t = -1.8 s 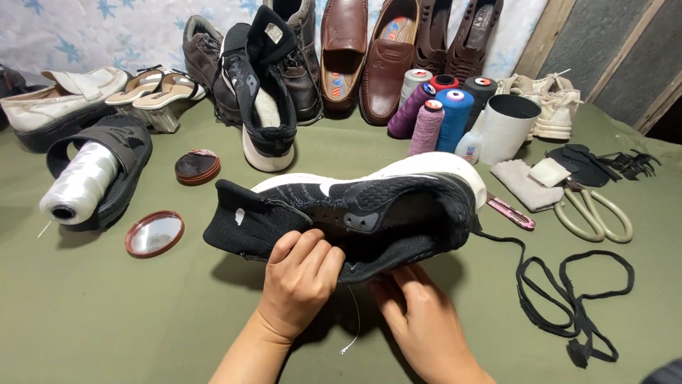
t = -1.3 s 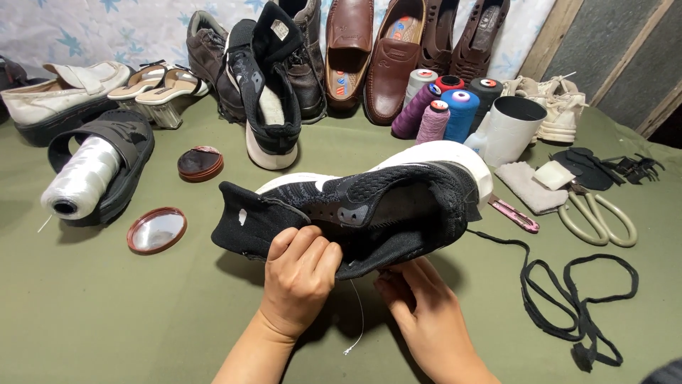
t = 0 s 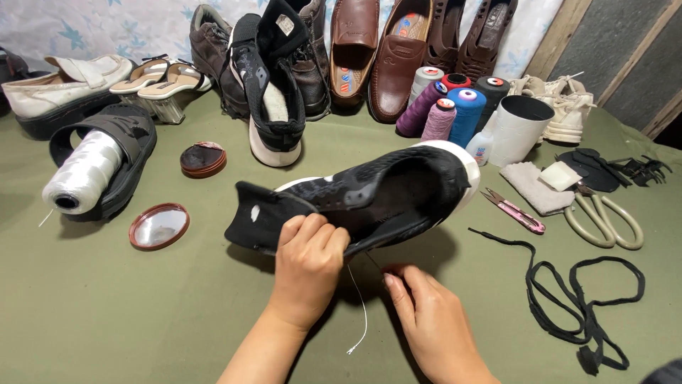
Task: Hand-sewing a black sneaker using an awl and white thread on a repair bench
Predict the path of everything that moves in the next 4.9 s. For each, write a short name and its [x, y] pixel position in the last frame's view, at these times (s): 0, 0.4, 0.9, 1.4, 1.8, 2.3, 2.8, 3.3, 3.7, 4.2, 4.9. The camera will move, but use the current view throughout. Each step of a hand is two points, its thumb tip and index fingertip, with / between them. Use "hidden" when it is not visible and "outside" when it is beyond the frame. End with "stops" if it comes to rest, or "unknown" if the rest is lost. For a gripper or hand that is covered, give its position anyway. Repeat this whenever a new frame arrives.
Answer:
black sneaker with white sole: [354, 205] [368, 211] [371, 210] [366, 204] [365, 199] [365, 202] [362, 203] [365, 210] stops
wooden-handled awl: [394, 279] [395, 291] [395, 292] [397, 292] [396, 293] [427, 296] [415, 270] [416, 272] stops
length of white thread: [363, 309] [363, 309] [363, 309] [371, 300] [373, 284] [371, 285] [371, 285] [372, 287] [364, 287] stops
left hand: [318, 228]/[330, 258] [366, 262]/[347, 240] [367, 261]/[352, 237] [368, 236]/[353, 234] [369, 231]/[354, 225] [372, 224]/[352, 231] [373, 232]/[351, 232] [368, 265]/[342, 270] [355, 268]/[350, 276] [352, 269]/[346, 276] [353, 273]/[344, 280]
right hand: [390, 281]/[388, 281] [394, 277]/[387, 285] [390, 286]/[388, 287] [390, 289]/[389, 290] [393, 288]/[389, 292] [406, 297]/[409, 286] [405, 274]/[402, 263] [403, 275]/[398, 263] [403, 279]/[396, 266] [409, 277]/[403, 263] [402, 279]/[396, 267]

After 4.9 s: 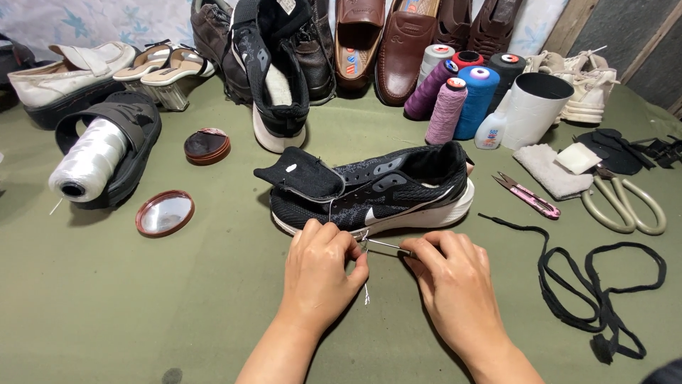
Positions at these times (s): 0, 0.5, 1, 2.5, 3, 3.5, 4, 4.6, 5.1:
wooden-handled awl: [418, 256] [418, 258] [411, 258] [413, 255] [415, 260] [417, 264] [421, 267] [426, 267] [433, 263]
length of white thread: [365, 270] [365, 269] [364, 267] [365, 266] [367, 264] [367, 260] [369, 253] [373, 243] [379, 237]
right hand: [408, 261]/[402, 249] [408, 263]/[403, 251] [403, 262]/[399, 249] [400, 263]/[398, 251] [404, 265]/[403, 255] [408, 270]/[406, 261] [412, 270]/[409, 263] [416, 269]/[417, 263] [424, 266]/[424, 259]

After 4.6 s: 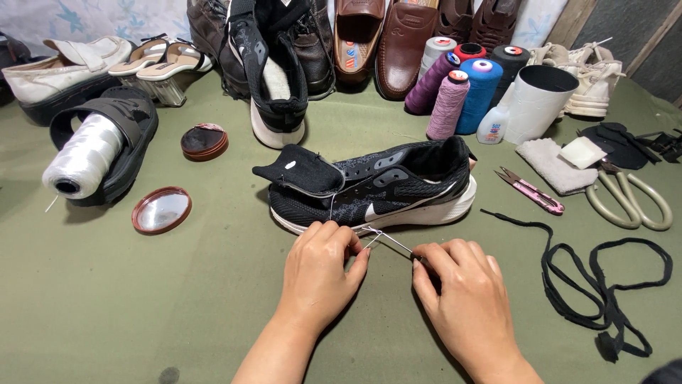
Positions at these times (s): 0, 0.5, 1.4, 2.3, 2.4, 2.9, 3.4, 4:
wooden-handled awl: [425, 263] [433, 260] [469, 253] [529, 265] stops
length of white thread: [372, 239] [378, 233] [396, 237] [373, 238] [371, 239] [365, 243] [357, 246] [375, 235]
left hand: [363, 252]/[351, 256] [364, 252]/[351, 256] [306, 205]/[289, 193] [344, 202]/[333, 203] [337, 203]/[330, 203] [334, 200]/[332, 210] [345, 196]/[332, 199] [342, 178]/[338, 199]
right hand: [415, 265]/[416, 259] [424, 262]/[424, 255] [460, 255]/[460, 241] [379, 243]/[383, 247] [380, 243]/[381, 247] [375, 242]/[376, 248] [362, 253]/[363, 260] [385, 238]/[388, 249]

